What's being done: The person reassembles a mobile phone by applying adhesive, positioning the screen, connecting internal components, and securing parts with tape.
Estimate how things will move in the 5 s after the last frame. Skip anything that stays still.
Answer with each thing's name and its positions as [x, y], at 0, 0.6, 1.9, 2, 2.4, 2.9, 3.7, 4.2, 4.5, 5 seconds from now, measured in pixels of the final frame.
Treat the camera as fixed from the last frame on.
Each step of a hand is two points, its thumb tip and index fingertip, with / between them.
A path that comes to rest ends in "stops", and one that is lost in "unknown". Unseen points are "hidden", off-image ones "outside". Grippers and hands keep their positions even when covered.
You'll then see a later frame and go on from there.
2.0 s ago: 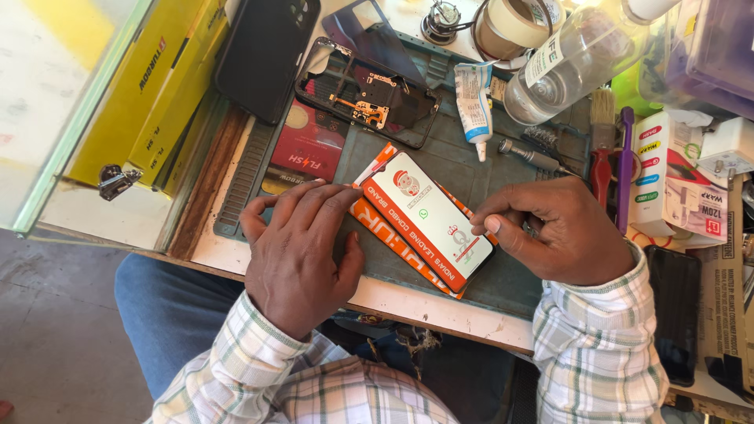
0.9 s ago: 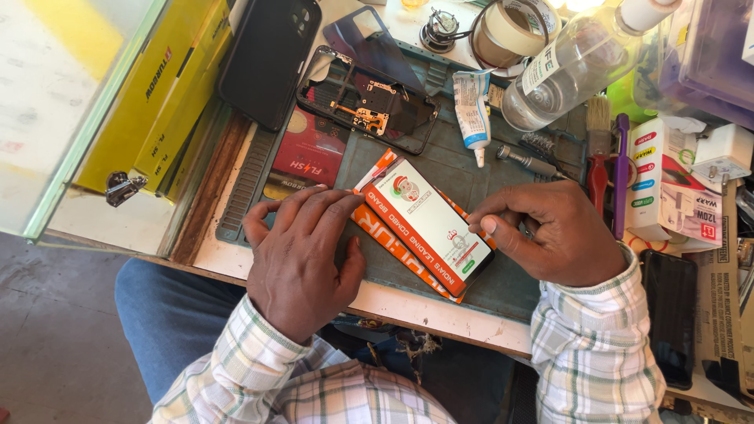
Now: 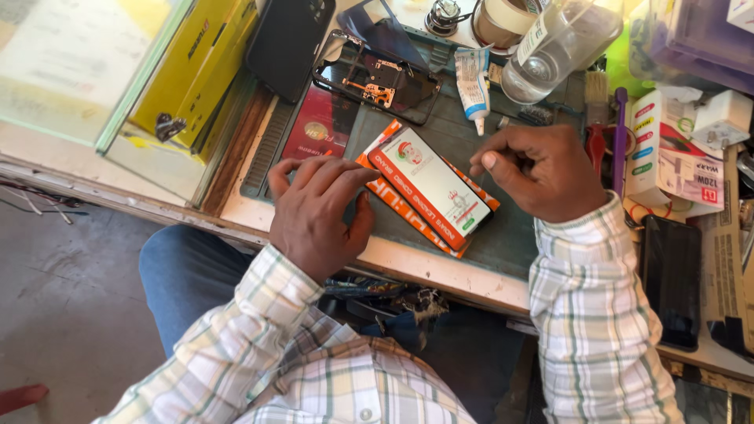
left hand: [359, 197]/[370, 174] [361, 200]/[367, 181] [369, 202]/[368, 164] stops
right hand: [485, 156]/[481, 161] [484, 159]/[478, 170] [488, 214]/[482, 223] [483, 208]/[471, 212] [494, 206]/[485, 212] [491, 201]/[475, 201] [480, 200]/[490, 197] [485, 210]/[502, 201] [482, 217]/[509, 204] [480, 200]/[508, 197]

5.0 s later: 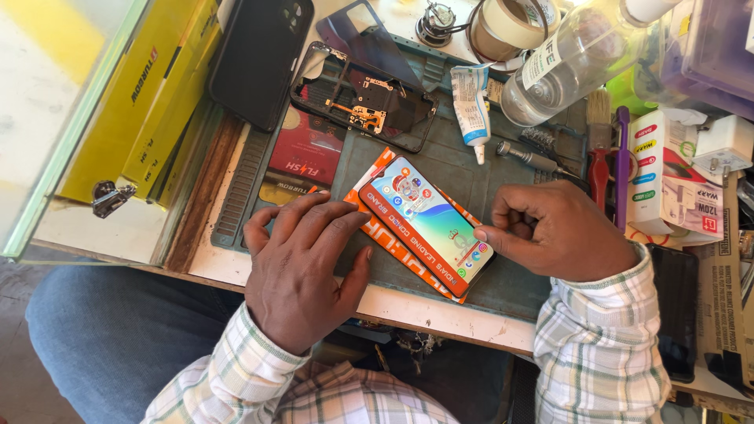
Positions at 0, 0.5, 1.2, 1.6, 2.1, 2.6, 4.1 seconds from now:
right hand: [482, 238]/[512, 235] [475, 230]/[481, 221] [478, 228]/[480, 219] [477, 230]/[488, 227] [491, 256]/[518, 242] [482, 276]/[507, 247] [479, 270]/[503, 241]

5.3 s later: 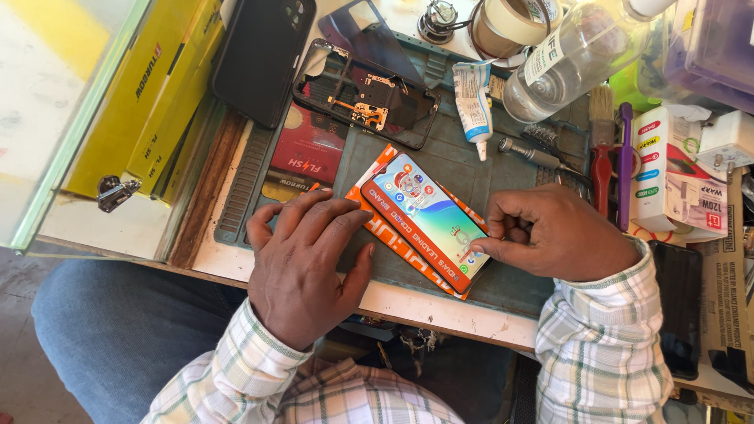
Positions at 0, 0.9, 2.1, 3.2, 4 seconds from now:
right hand: [478, 250]/[506, 238] [476, 283]/[491, 245] [484, 270]/[489, 243] [446, 210]/[471, 204] [452, 224]/[426, 204]

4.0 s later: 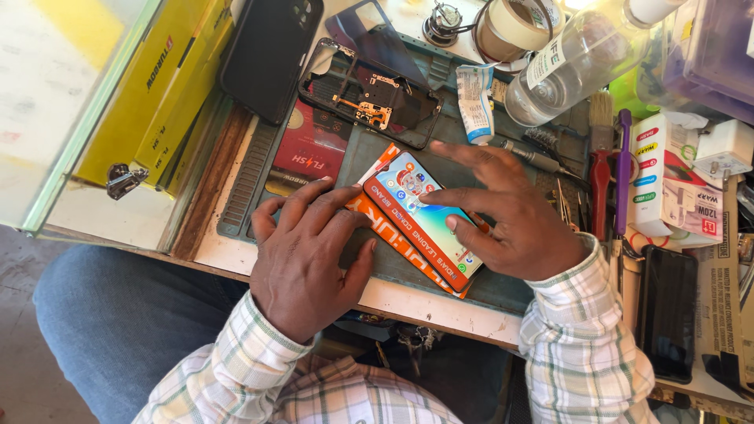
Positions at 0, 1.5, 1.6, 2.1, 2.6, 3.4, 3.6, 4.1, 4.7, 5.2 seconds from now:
right hand: [453, 223]/[427, 202] [465, 239]/[454, 231] [453, 241]/[440, 228] [421, 208]/[416, 173] [444, 220]/[429, 194] [490, 270]/[470, 247] [499, 264]/[481, 248] [490, 286]/[479, 272] [463, 266]/[443, 236] [435, 217]/[408, 182]

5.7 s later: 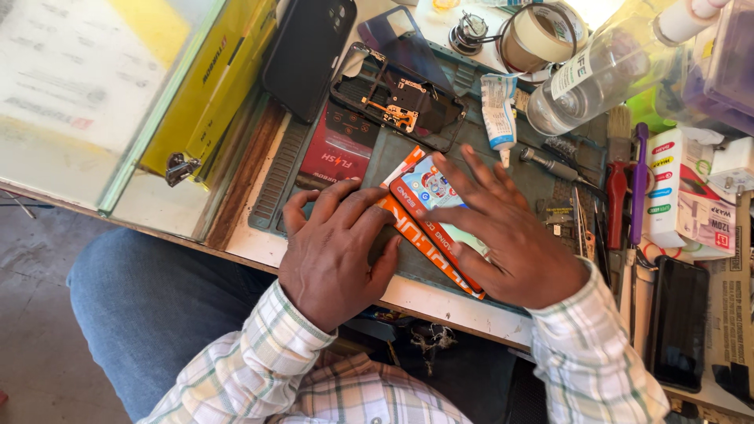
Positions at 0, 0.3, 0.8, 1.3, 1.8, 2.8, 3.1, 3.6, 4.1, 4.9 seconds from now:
smartphone with printed screen film: [448, 224] [448, 224] [448, 224] [448, 224] [448, 224] [448, 224] [451, 223] [451, 221] [449, 220] [474, 202]
right hand: [459, 249]/[427, 218] [503, 284]/[466, 265] [518, 269]/[497, 247] [472, 248]/[446, 210] [476, 242]/[451, 207] [487, 254]/[499, 208] [451, 255]/[485, 202] [443, 259]/[483, 202] [442, 258]/[482, 205] [486, 227]/[496, 192]

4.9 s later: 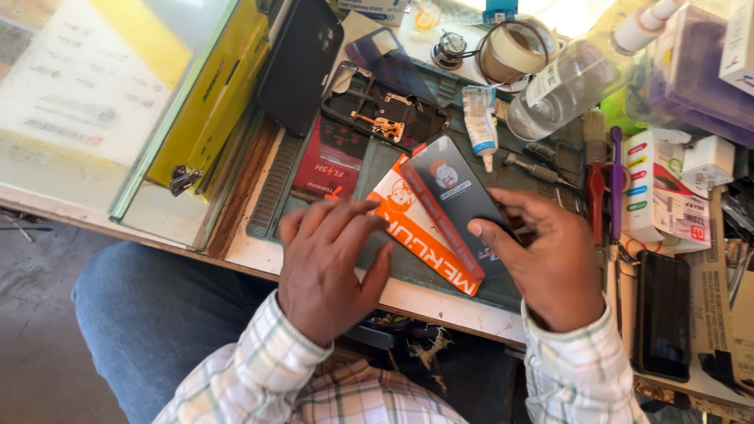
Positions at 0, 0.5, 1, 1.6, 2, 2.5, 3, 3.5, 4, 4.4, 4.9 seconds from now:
smartphone with printed screen film: [462, 206] [426, 231] [455, 223] [436, 235] [382, 225] [378, 231] [376, 234] [385, 229] [386, 229] [396, 234] [397, 234]
yellow and white phone battery: hidden [444, 236] [477, 263] [469, 262] [493, 194] [492, 171] [483, 168] [488, 177] stops
left hand: [388, 249]/[383, 220] [446, 276]/[455, 240] [482, 243]/[441, 181] [465, 246]/[425, 197] [382, 221]/[400, 190] [374, 236]/[401, 191] [371, 237]/[395, 193] [384, 234]/[402, 191] [371, 249]/[400, 198] [389, 279]/[408, 193] [396, 287]/[414, 203]
right hand: [474, 229]/[482, 196] [439, 270]/[457, 262] [494, 269]/[471, 228] [470, 269]/[452, 249] [498, 207]/[498, 188] [500, 187]/[497, 169] [474, 190]/[486, 177] [469, 226]/[477, 209] [422, 225]/[430, 215] [406, 223]/[407, 216] [413, 228]/[410, 223]

